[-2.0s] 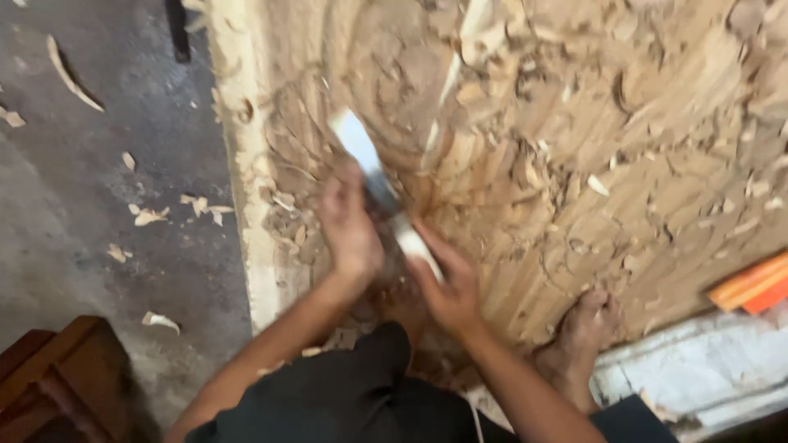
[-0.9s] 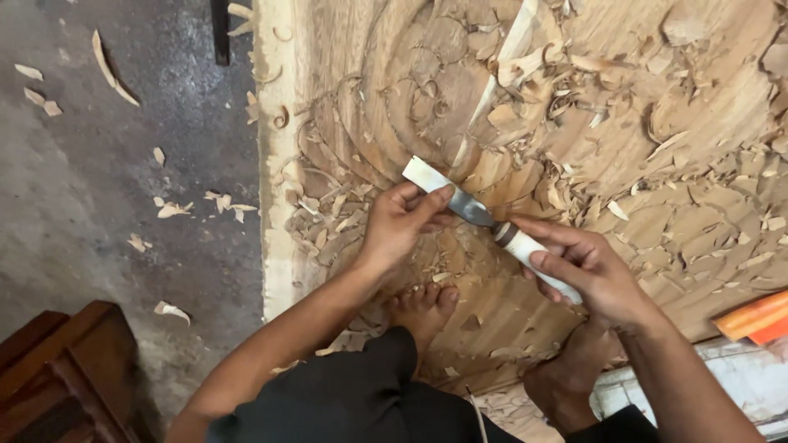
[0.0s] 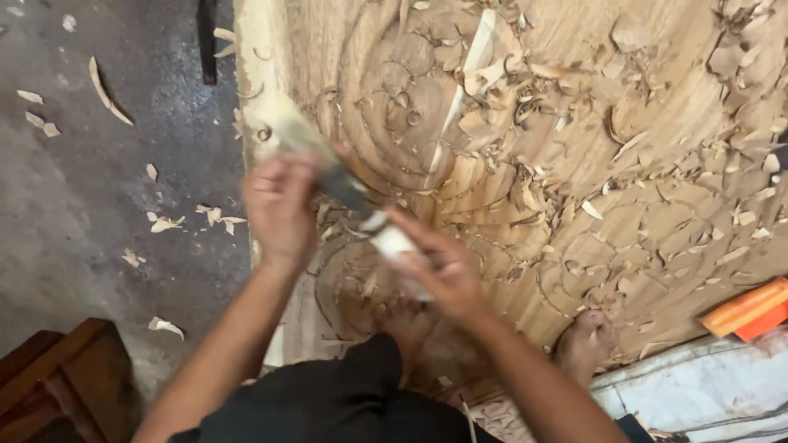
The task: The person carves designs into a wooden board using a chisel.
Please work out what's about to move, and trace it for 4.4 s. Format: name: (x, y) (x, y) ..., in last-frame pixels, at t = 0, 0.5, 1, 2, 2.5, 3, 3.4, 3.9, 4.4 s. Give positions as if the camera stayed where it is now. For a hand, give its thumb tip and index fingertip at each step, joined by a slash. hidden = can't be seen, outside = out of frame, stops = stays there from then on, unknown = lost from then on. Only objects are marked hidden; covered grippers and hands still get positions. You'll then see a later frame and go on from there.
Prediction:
white-handled chisel: (357, 202) (462, 224) (449, 226) (437, 229) (378, 254) (451, 221) (449, 223) (411, 221) (435, 226)
left hand: (314, 157)/(330, 161) (411, 198)/(420, 196) (406, 198)/(414, 194) (415, 217)/(435, 212) (364, 226)/(390, 232) (416, 205)/(423, 205) (412, 201)/(419, 197) (383, 190)/(394, 188) (396, 204)/(403, 205)
right hand: (412, 258)/(408, 214) (503, 249)/(481, 218) (487, 255)/(468, 223) (456, 286)/(450, 247) (423, 298)/(416, 266) (494, 255)/(474, 217) (486, 253)/(467, 217) (435, 265)/(427, 223) (475, 262)/(460, 223)

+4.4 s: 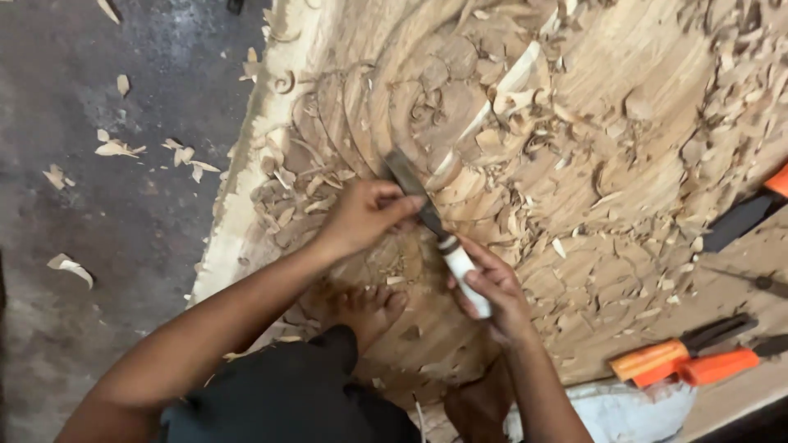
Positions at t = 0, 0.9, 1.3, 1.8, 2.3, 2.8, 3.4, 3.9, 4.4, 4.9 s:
white-handled chisel: (438, 230) (451, 229) (439, 227) (387, 172) (439, 223) (429, 222) (392, 213) (450, 239) (445, 233) (421, 226)
left hand: (411, 198)/(414, 202) (421, 200)/(426, 201) (414, 195)/(421, 195) (379, 150)/(392, 152) (411, 192)/(416, 198) (402, 180)/(411, 182) (373, 171)/(386, 171) (417, 204)/(421, 208) (414, 201)/(418, 203) (398, 182)/(406, 188)
right hand: (467, 274)/(457, 234) (483, 266)/(468, 230) (468, 267)/(459, 231) (414, 245)/(413, 196) (471, 269)/(457, 232) (450, 264)/(441, 226) (411, 270)/(419, 225) (477, 280)/(468, 241) (474, 278)/(465, 239) (436, 274)/(437, 233)

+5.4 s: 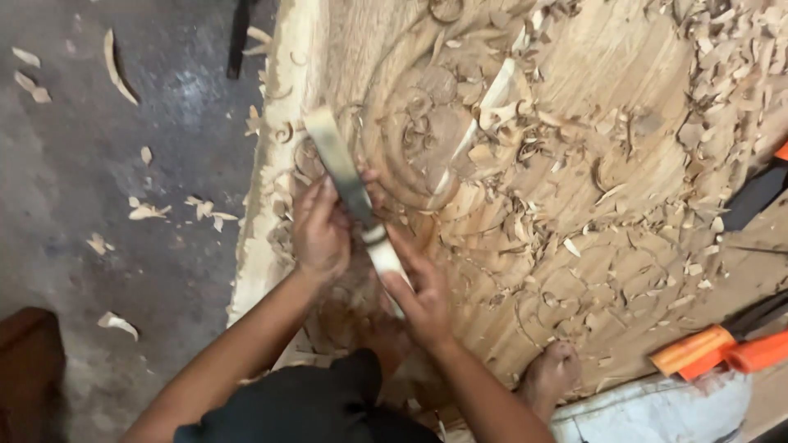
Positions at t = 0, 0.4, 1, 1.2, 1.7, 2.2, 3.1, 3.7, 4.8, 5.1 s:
white-handled chisel: (364, 215) (442, 246) (431, 237) (417, 236) (378, 200) (427, 240) (419, 240) (422, 238) (430, 237) (415, 232)
left hand: (337, 174)/(363, 169) (411, 214)/(412, 220) (398, 195)/(408, 202) (389, 188)/(401, 192) (351, 149)/(374, 149) (398, 201)/(404, 204) (388, 195)/(392, 192) (399, 199)/(403, 200) (400, 198)/(402, 203) (392, 193)/(397, 197)
right hand: (398, 272)/(404, 225) (472, 287)/(461, 248) (456, 277)/(445, 239) (440, 278)/(433, 239) (409, 260)/(412, 210) (454, 277)/(444, 238) (439, 286)/(435, 241) (446, 278)/(436, 239) (459, 274)/(445, 237) (439, 275)/(429, 236)

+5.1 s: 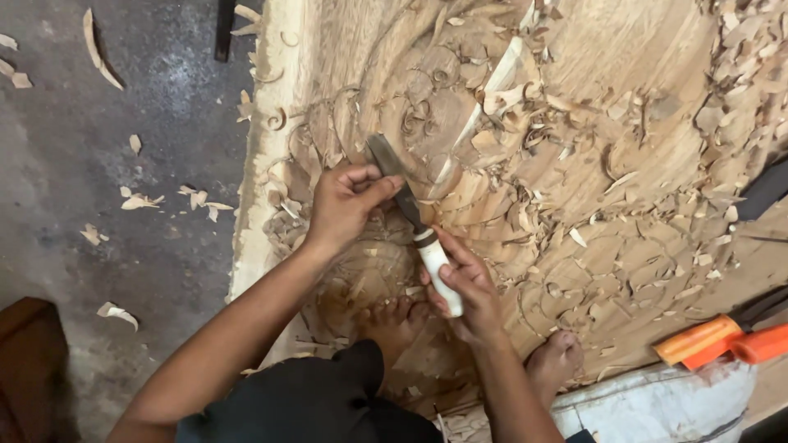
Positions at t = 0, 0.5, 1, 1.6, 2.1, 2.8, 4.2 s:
white-handled chisel: (417, 225) (398, 222) (356, 162) (433, 259) (427, 257) (391, 227) (395, 226)
left hand: (394, 184)/(399, 188) (379, 175)/(384, 176) (339, 127)/(358, 132) (401, 216)/(394, 221) (392, 203)/(394, 216) (363, 164)/(373, 170) (371, 167)/(380, 172)
right hand: (442, 269)/(432, 229) (415, 273)/(411, 230) (385, 255)/(394, 196) (451, 310)/(454, 269) (444, 306)/(448, 265) (399, 280)/(410, 237) (404, 282)/(413, 238)

